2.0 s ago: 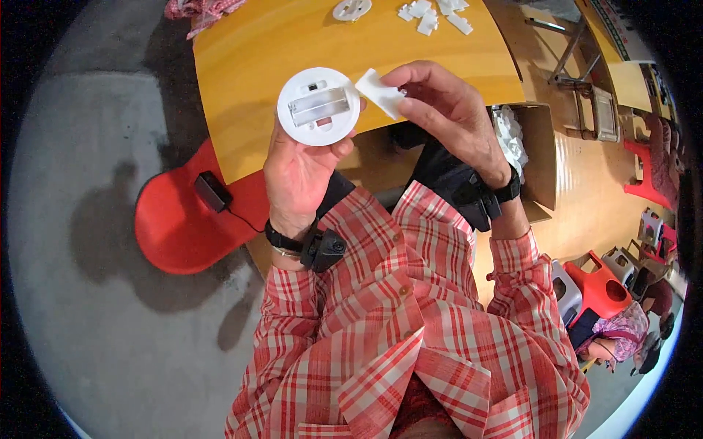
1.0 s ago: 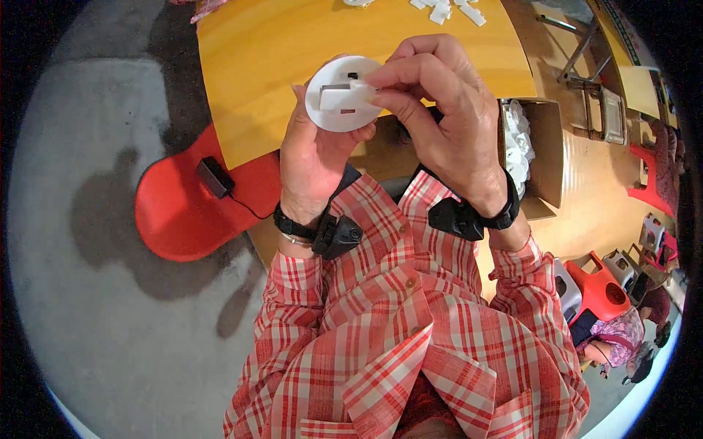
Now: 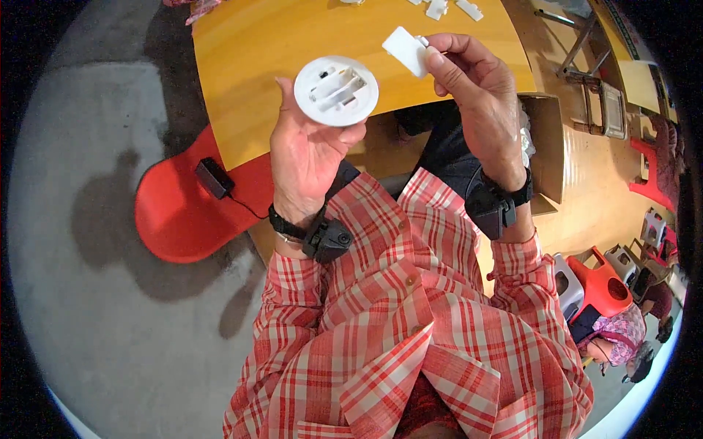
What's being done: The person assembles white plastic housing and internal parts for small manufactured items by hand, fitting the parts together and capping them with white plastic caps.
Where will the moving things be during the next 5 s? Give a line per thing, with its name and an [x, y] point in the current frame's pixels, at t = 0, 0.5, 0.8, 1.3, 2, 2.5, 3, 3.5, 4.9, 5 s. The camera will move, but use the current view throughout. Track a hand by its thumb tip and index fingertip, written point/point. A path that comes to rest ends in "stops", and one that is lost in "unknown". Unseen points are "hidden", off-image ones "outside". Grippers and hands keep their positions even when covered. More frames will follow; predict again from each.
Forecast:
round white plastic housing: [336, 91] [343, 88] [352, 87] [356, 86] [360, 87] [358, 87] [361, 83] [337, 85] [351, 73] [349, 76]
white rectangular battery cover: [408, 52] [383, 70] [360, 84] [356, 88] [358, 89] [354, 89] [359, 82] [339, 85] hidden hidden
left hand: [273, 84]/[331, 67] [341, 117]/[316, 58] [372, 130]/[316, 57] [377, 128]/[320, 54] [378, 129]/[324, 53] [377, 131]/[321, 55] [356, 93]/[324, 57] [326, 77]/[320, 64] [347, 59]/[340, 55] [349, 58]/[341, 56]
right hand: [432, 55]/[424, 47] [409, 72]/[405, 60] [392, 81]/[391, 65] [391, 82]/[385, 68] [389, 81]/[385, 67] [391, 85]/[386, 71] [390, 95]/[379, 64] outside [365, 67]/[371, 63] [366, 70]/[372, 65]

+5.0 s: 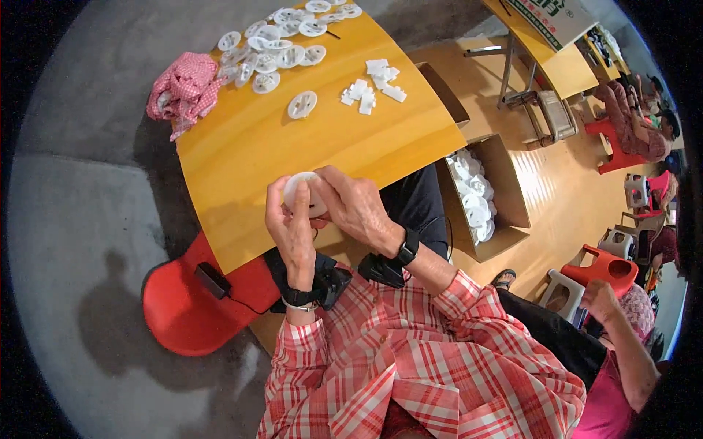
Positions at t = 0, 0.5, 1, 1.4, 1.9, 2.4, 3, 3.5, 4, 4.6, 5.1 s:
round white plastic housing: [306, 194] [313, 185] [334, 191] [491, 171] hidden hidden hidden hidden hidden hidden hidden
white rectangular battery cover: hidden [315, 185] [334, 192] hidden hidden hidden hidden hidden hidden hidden hidden
round white plastic housing: [302, 104] [302, 104] [302, 104] [302, 104] [299, 108] [284, 147] [297, 185] [282, 203] [292, 201] [297, 216] [303, 218]
left hand: [303, 183]/[299, 179] [305, 177]/[300, 171] [327, 185]/[331, 177] [316, 153]/[299, 138] [304, 121]/[305, 101] [266, 154]/[279, 147] [279, 193]/[290, 183] [272, 205]/[277, 192] [273, 199]/[291, 193] [276, 204]/[295, 198] [283, 200]/[299, 196]
right hand: [317, 188]/[322, 180] [326, 175]/[328, 177] [347, 188]/[352, 182] [490, 178]/[486, 184] [487, 184]/[494, 184] [376, 105]/[390, 104] [418, 96]/[421, 98] [438, 138]/[436, 118] [464, 145]/[472, 125] [429, 155]/[427, 133] [422, 155]/[422, 140]

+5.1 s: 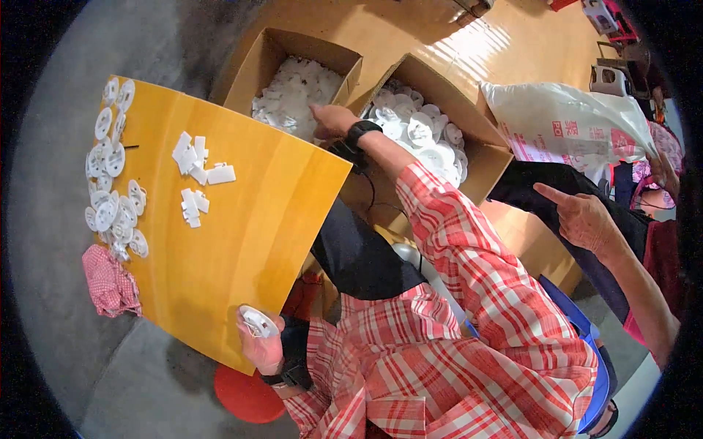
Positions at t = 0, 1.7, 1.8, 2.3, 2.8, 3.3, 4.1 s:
round white plastic housing: [256, 322] [252, 304] [253, 304] [249, 292] [211, 262] [143, 229] [150, 245]
white rectangular battery cover: hidden hidden hidden [362, 189] [319, 193] [255, 201] [248, 186]
left hand: [233, 329]/[239, 311] [233, 315]/[233, 295] [233, 314]/[235, 295] [231, 302]/[236, 284] [189, 268]/[182, 247] [130, 231]/[119, 219] [134, 250]/[135, 236]
right hand: [319, 135]/[311, 114] [328, 132]/[320, 122] [332, 133]/[324, 122] [372, 187]/[362, 174] [427, 154]/[423, 139] [262, 196]/[238, 178] [247, 186]/[236, 144]

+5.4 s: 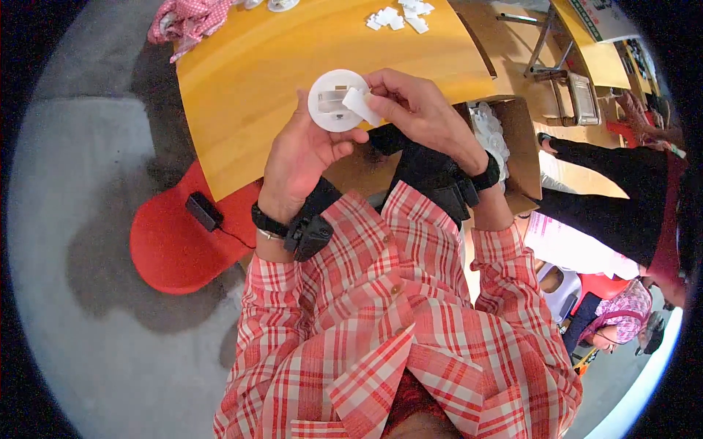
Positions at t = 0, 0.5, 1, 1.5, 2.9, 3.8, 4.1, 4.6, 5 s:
round white plastic housing: [338, 100] [335, 101] [334, 106] [327, 114] [336, 105] [324, 95] [336, 100] [328, 110] [331, 109]
white rectangular battery cover: [361, 105] [359, 112] [375, 101] [361, 97] [335, 102] [337, 101] [347, 105] [329, 111] [329, 112]
left hand: [294, 91]/[346, 93] [287, 98]/[332, 94] [278, 99]/[335, 100] [263, 118]/[319, 95] [275, 106]/[339, 92] [292, 113]/[316, 83] [318, 126]/[318, 85] [277, 123]/[320, 91] [275, 118]/[325, 89]
right hand: [370, 100]/[362, 89] [369, 106]/[360, 100] [386, 95]/[377, 93] [377, 93]/[376, 82] [363, 102]/[354, 90] [363, 110]/[375, 103] [362, 108]/[366, 101] [359, 101]/[360, 87] [355, 101]/[356, 90]

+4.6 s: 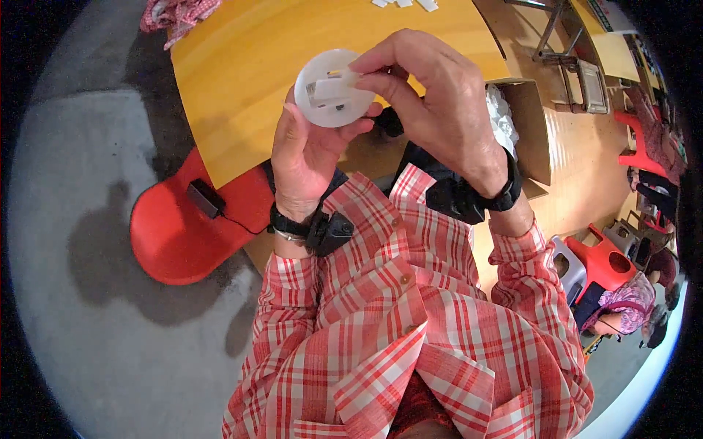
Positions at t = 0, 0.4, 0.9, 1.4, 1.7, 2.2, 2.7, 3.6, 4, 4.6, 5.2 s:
round white plastic housing: [334, 88] [338, 87] [341, 89] [345, 90] [347, 86] [349, 89] [348, 88] [354, 94] [364, 82] [361, 82] [508, 82]
white rectangular battery cover: [336, 89] [336, 90] [341, 89] [344, 89] [346, 85] [350, 89] [351, 87] [354, 94] [362, 82] [361, 82] hidden
right hand: [369, 78]/[371, 63] [365, 78]/[366, 66] [370, 76]/[370, 66] [372, 82]/[374, 70] [375, 75]/[379, 64] [376, 75]/[380, 63] [378, 71]/[384, 61] [388, 107]/[373, 75] [366, 79]/[381, 74] [370, 77]/[379, 72] [511, 93]/[502, 92]

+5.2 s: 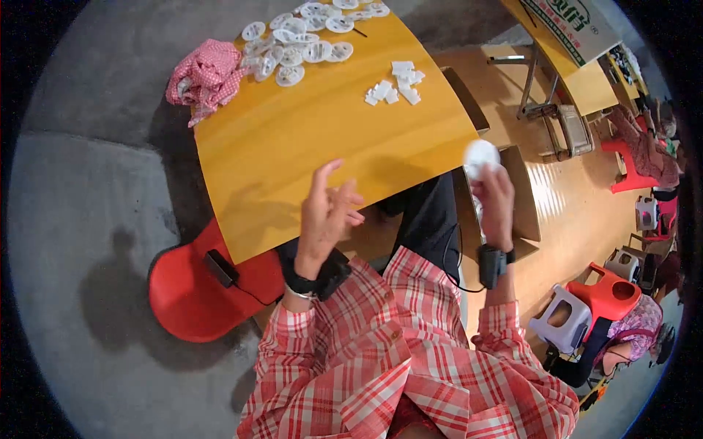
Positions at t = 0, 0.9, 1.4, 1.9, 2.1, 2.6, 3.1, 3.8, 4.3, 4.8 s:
round white plastic housing: [290, 75] [290, 75] [297, 96] [312, 141] [293, 156] [315, 184] [320, 190] [328, 193] [331, 193] [329, 200]
white rectangular battery cover: hidden hidden hidden hidden hidden hidden [393, 126] [370, 157] [369, 170] [364, 180]
small bunch of white battery covers: [381, 93] [381, 93] [381, 93] [381, 93] [381, 93] [384, 103] [401, 126] stops
left hand: [349, 182]/[347, 169] [295, 89]/[286, 74] [305, 110]/[292, 95] [316, 157]/[302, 140] [280, 163]/[284, 153] [292, 189]/[305, 183] [291, 195]/[305, 182] [292, 193]/[318, 178] [295, 194]/[322, 175] [288, 188]/[330, 177]
right hand: [484, 170]/[477, 170] [503, 156]/[505, 157] [375, 75]/[369, 58] [365, 78]/[360, 66] [400, 80]/[395, 73] [377, 116]/[377, 95] [391, 135]/[390, 106] [374, 159]/[368, 144] [373, 169]/[368, 161] [378, 178]/[374, 166]

